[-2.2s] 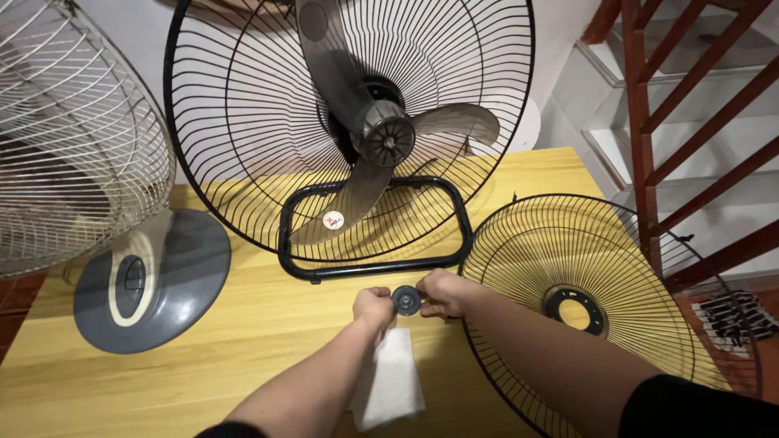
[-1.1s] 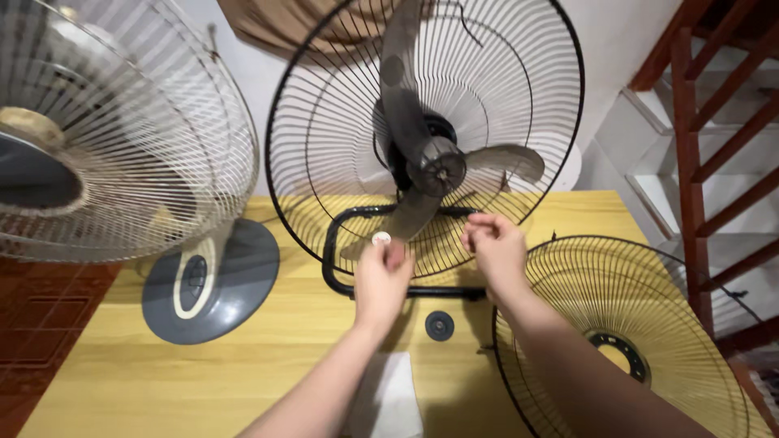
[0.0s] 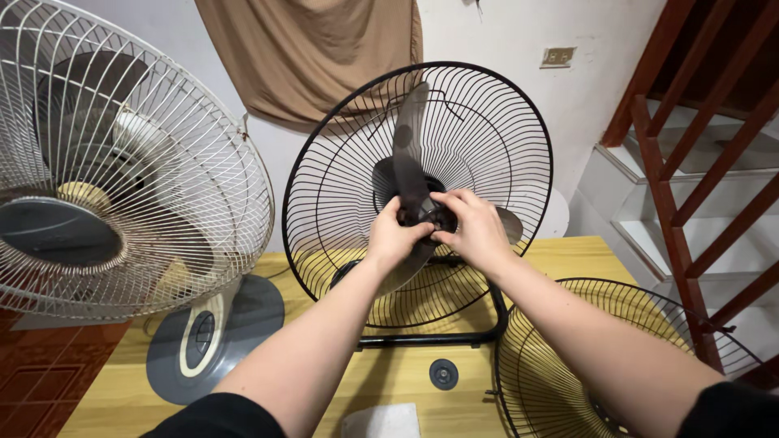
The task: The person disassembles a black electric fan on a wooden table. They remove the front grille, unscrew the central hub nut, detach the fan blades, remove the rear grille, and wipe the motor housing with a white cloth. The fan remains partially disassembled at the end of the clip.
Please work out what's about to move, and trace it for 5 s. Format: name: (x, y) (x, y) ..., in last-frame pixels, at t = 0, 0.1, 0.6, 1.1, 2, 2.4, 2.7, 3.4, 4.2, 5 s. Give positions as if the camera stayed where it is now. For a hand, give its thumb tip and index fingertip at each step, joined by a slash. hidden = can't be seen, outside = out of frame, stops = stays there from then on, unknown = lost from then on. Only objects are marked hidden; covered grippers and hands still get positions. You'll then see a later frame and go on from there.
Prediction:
translucent gray three-blade propeller: (430, 217) (430, 218) (434, 220) (441, 222) (434, 219) (436, 217) (435, 220) (440, 226) (442, 225) (446, 231)
left hand: (428, 230)/(415, 207) (430, 229)/(418, 203) (435, 227)/(426, 210) (437, 226)/(427, 217) (436, 234)/(419, 208) (436, 233)/(425, 214) (436, 235)/(427, 215) (440, 241)/(432, 219) (439, 241)/(429, 219) (442, 247)/(428, 220)
right hand: (434, 240)/(434, 196) (434, 240)/(433, 198) (439, 239)/(433, 201) (460, 238)/(477, 218) (442, 226)/(436, 199) (445, 224)/(439, 196) (445, 227)/(440, 200) (449, 233)/(442, 206) (454, 233)/(446, 208) (457, 232)/(449, 210)

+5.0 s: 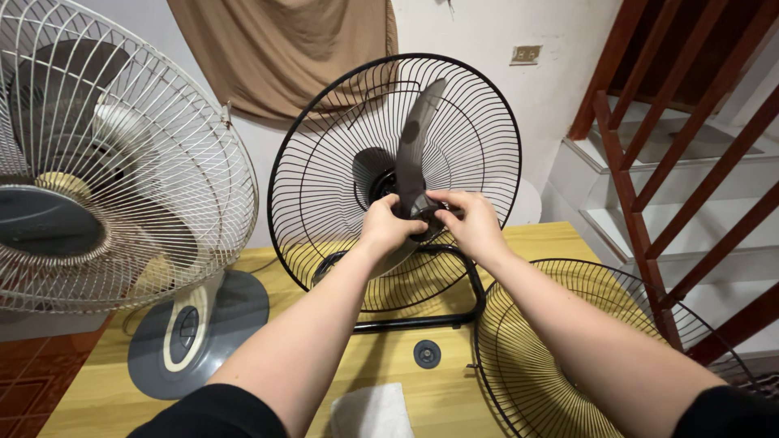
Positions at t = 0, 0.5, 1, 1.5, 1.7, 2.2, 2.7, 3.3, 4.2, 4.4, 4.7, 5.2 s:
translucent gray three-blade propeller: (426, 215) (426, 219) (436, 232) (476, 268) (504, 287) (584, 301) (635, 302) (626, 297) (623, 298) (622, 299) (624, 299) (608, 318)
left hand: (423, 229)/(409, 204) (422, 233)/(411, 215) (435, 248)/(423, 226) (463, 278)/(460, 253) (471, 302)/(476, 269) (510, 328)/(527, 284) (557, 332)/(552, 320) (567, 341)/(569, 332) (560, 337)/(561, 331) (561, 338)/(561, 332) (563, 340)/(564, 335) (558, 329)/(554, 326)
right hand: (437, 213)/(429, 192) (438, 219)/(429, 198) (453, 235)/(445, 213) (517, 251)/(494, 277) (521, 251)/(496, 270) (568, 306)/(570, 325) (618, 334)/(619, 347) (603, 342)/(587, 353) (591, 343)/(579, 348) (591, 345)/(579, 350) (592, 348)/(585, 356) (599, 349)/(600, 357)

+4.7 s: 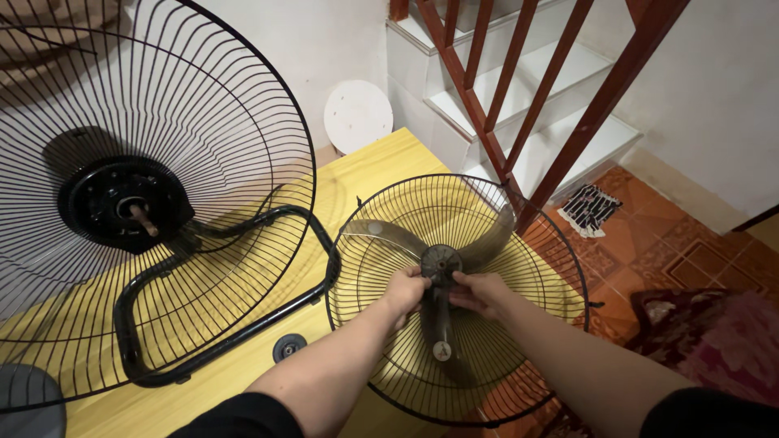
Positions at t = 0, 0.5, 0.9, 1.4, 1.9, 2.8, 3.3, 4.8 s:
translucent gray three-blade propeller: (441, 264) (396, 368) stops
black grille locking ring nut: (131, 208) (131, 208) (131, 208) (131, 208) (152, 207) (142, 201) (137, 205) (122, 211)
left hand: (427, 281)/(429, 271) (417, 274)/(417, 268) (353, 256)/(357, 244) (159, 253)/(158, 241) (130, 210)/(154, 218) (132, 205)/(166, 210) (162, 226)/(179, 210) (148, 235)/(150, 222)
right hand: (457, 273)/(454, 281) (465, 269)/(468, 274) (434, 236)/(437, 234) (205, 213)/(207, 216) (132, 187)/(166, 185) (101, 203)/(155, 206) (89, 238)/(99, 178) (102, 226)/(103, 193)

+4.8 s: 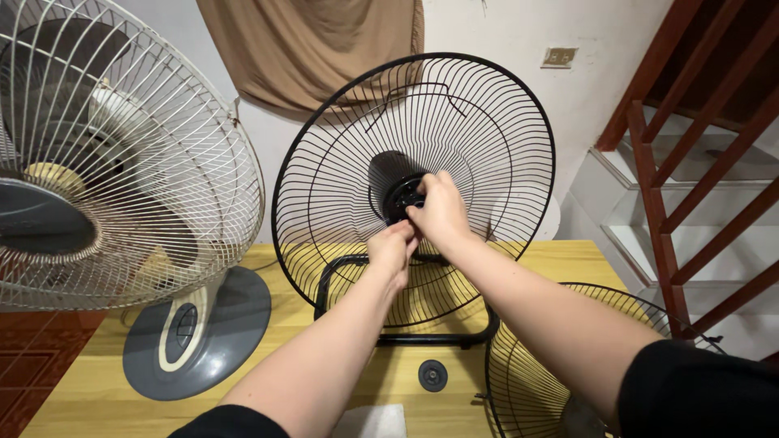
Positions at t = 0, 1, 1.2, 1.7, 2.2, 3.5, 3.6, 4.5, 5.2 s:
left hand: (411, 228)/(412, 220) (413, 211)/(416, 195) (410, 219)/(411, 197) (413, 226)/(406, 215) (405, 228)/(402, 222) (407, 228)/(412, 223) (410, 228)/(416, 224) (397, 213)/(400, 201) (390, 221)/(390, 214)
right hand: (411, 211)/(423, 193) (435, 206)/(427, 214) (435, 204)/(427, 208) (432, 196)/(424, 190) (436, 198)/(427, 190) (429, 200)/(420, 194) (427, 204)/(413, 198) (438, 217)/(430, 203) (444, 198)/(437, 188)

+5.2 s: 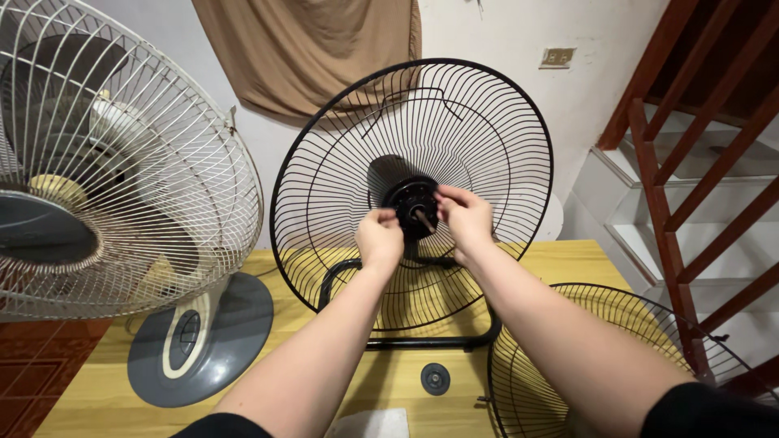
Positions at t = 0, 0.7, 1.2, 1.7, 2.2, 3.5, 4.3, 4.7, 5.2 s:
left hand: (392, 222)/(392, 216) (400, 229)/(400, 210) (398, 223)/(396, 218) (405, 219)/(403, 209) (400, 221)/(403, 214) (397, 205)/(404, 220) (405, 210)/(411, 219) (407, 203)/(405, 209) (400, 216)/(407, 221)
right hand: (446, 199)/(438, 189) (437, 204)/(430, 199) (437, 198)/(421, 191) (429, 198)/(415, 193) (441, 193)/(422, 219) (412, 219)/(420, 197) (434, 200)/(436, 211) (436, 199)/(432, 199) (428, 194)/(421, 195)

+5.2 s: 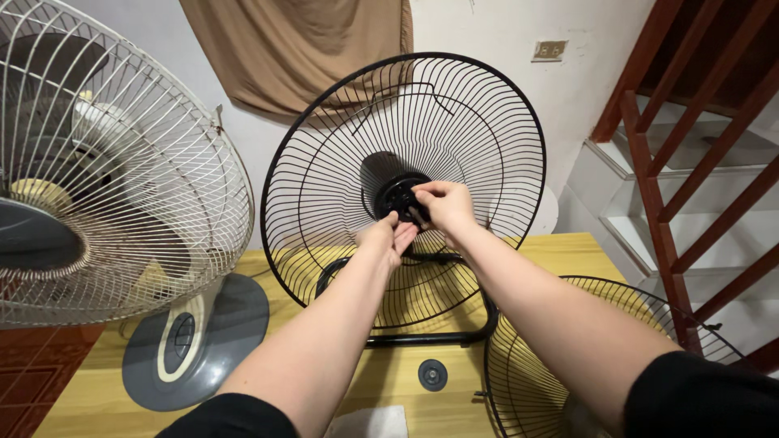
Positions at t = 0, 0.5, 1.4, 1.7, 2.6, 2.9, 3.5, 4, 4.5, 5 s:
left hand: (393, 214)/(400, 219) (395, 218)/(403, 224) (404, 209)/(402, 197) (404, 216)/(395, 202) (402, 213)/(395, 214) (405, 216)/(405, 222) (408, 209)/(410, 191) (408, 209)/(401, 191) (401, 219)/(399, 219) (407, 213)/(412, 228)
right hand: (420, 192)/(413, 192) (429, 194)/(419, 188) (431, 203)/(425, 201) (421, 197)/(414, 192) (415, 208)/(407, 196) (426, 201)/(414, 190) (425, 222)/(416, 214) (429, 210)/(428, 206) (410, 195)/(410, 191) (398, 213)/(392, 212)

